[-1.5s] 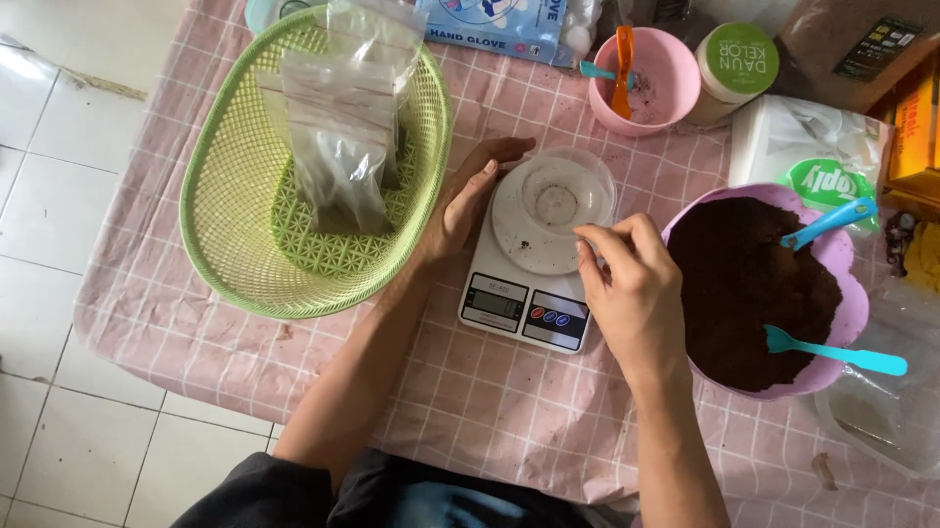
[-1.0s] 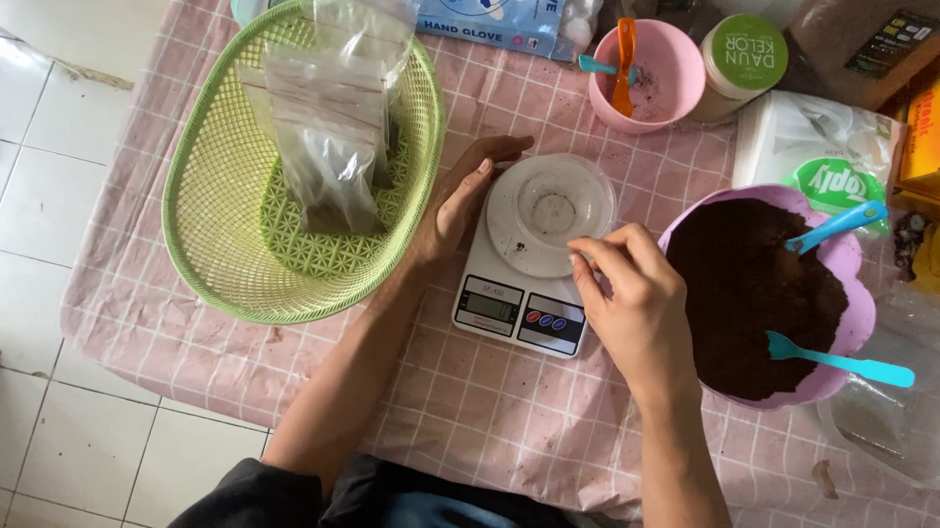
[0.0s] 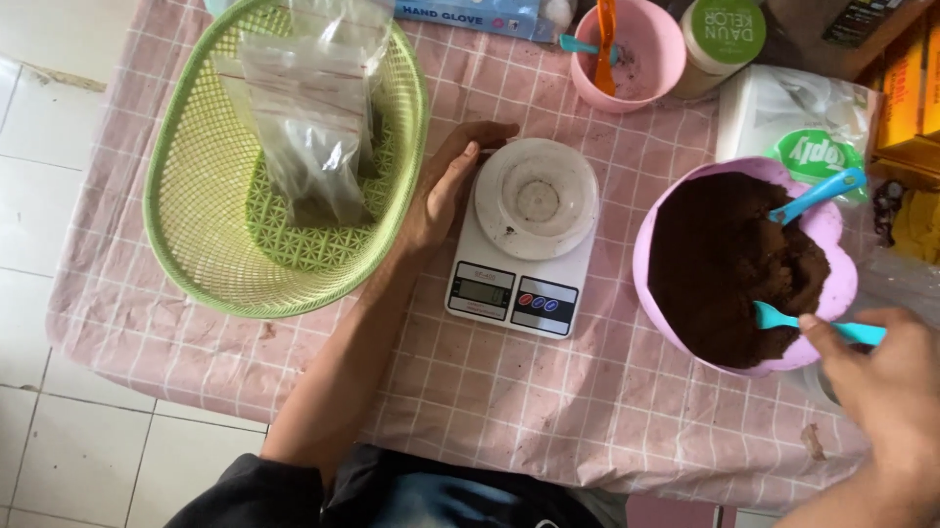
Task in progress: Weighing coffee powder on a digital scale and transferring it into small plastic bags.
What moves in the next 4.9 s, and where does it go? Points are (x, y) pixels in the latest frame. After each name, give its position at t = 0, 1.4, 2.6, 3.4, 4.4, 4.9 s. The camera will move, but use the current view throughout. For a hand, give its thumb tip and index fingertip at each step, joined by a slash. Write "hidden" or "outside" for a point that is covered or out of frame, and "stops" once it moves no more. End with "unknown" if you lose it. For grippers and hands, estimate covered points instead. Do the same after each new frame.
turquoise plastic spoon: (817, 324) (834, 278) (872, 270) (802, 289) (892, 283) (821, 317)
right hand: (812, 327)/(859, 334) (855, 265)/(834, 270) (928, 257)/(892, 269) (838, 298)/(829, 292) (921, 304)/(934, 290) (838, 353)/(829, 341)

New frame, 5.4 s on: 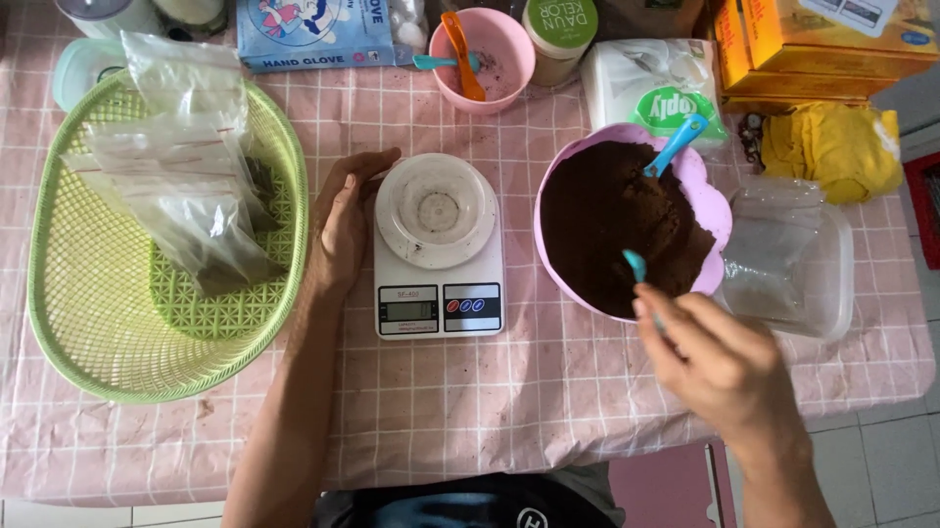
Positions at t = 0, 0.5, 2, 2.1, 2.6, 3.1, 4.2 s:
turquoise plastic spoon: (643, 286) (617, 280) (608, 239) (631, 233) (650, 243) (711, 243) (655, 251)
right hand: (651, 308)/(644, 296) (608, 294)/(598, 274) (623, 259)/(616, 250) (639, 250)/(636, 241) (668, 271)/(675, 250) (730, 268)/(744, 251) (674, 277)/(673, 269)

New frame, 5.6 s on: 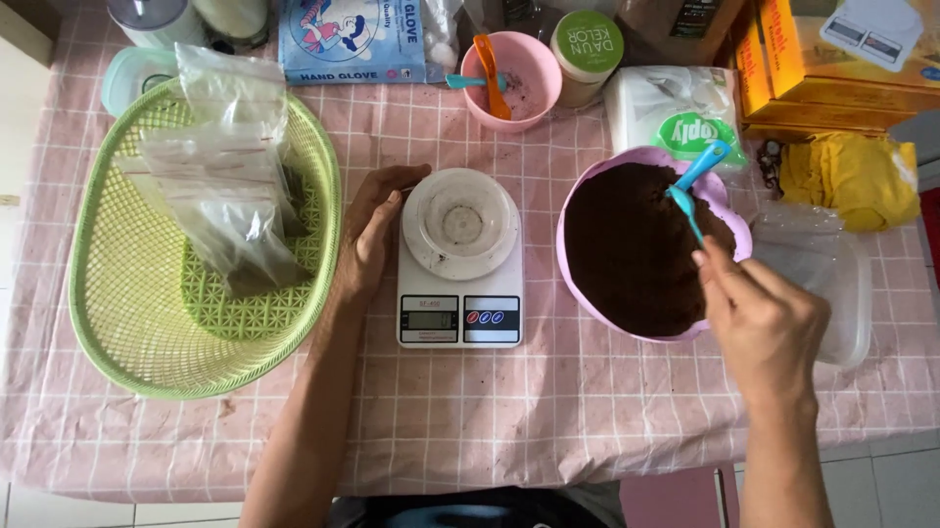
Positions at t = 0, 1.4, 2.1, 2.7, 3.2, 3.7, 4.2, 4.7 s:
turquoise plastic spoon: (695, 227) (672, 246) (685, 256) (723, 265) (732, 276) (679, 278) (680, 328) (693, 318)
right hand: (709, 258)/(710, 249) (695, 275)/(705, 260) (710, 286)/(702, 281) (743, 290)/(750, 280) (749, 304)/(763, 287) (695, 304)/(701, 283) (720, 351)/(708, 327) (734, 349)/(728, 318)

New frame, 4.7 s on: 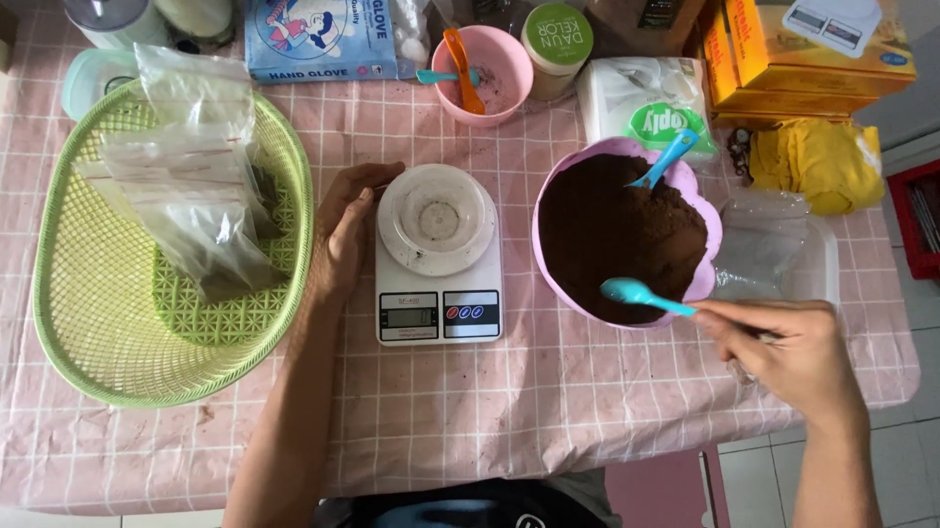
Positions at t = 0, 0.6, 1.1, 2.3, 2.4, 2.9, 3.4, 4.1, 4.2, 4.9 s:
turquoise plastic spoon: (665, 304) (705, 304) (732, 229) (702, 232) stops
blue measuring scoop: (665, 160) (665, 160) (665, 160) (653, 159) (644, 168) (677, 169) (610, 216) (646, 193) (652, 198) (565, 212)
right hand: (710, 333)/(703, 303) (743, 316)/(735, 293) (768, 236)/(768, 219) (670, 162)/(677, 123) (660, 166)/(668, 142) (709, 165)/(723, 143) (615, 225)/(611, 216) (666, 192)/(681, 178) (674, 201)/(682, 194) (604, 229)/(619, 206)

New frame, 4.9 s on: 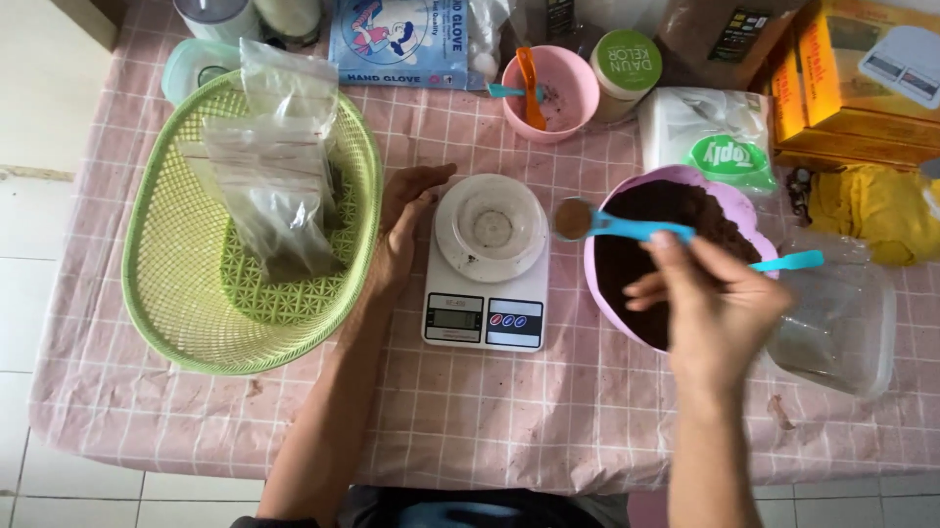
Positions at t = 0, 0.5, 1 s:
blue measuring scoop: (623, 227) (528, 235) (685, 217)
right hand: (660, 247)/(677, 227) (541, 259)/(538, 252) (722, 242)/(736, 248)

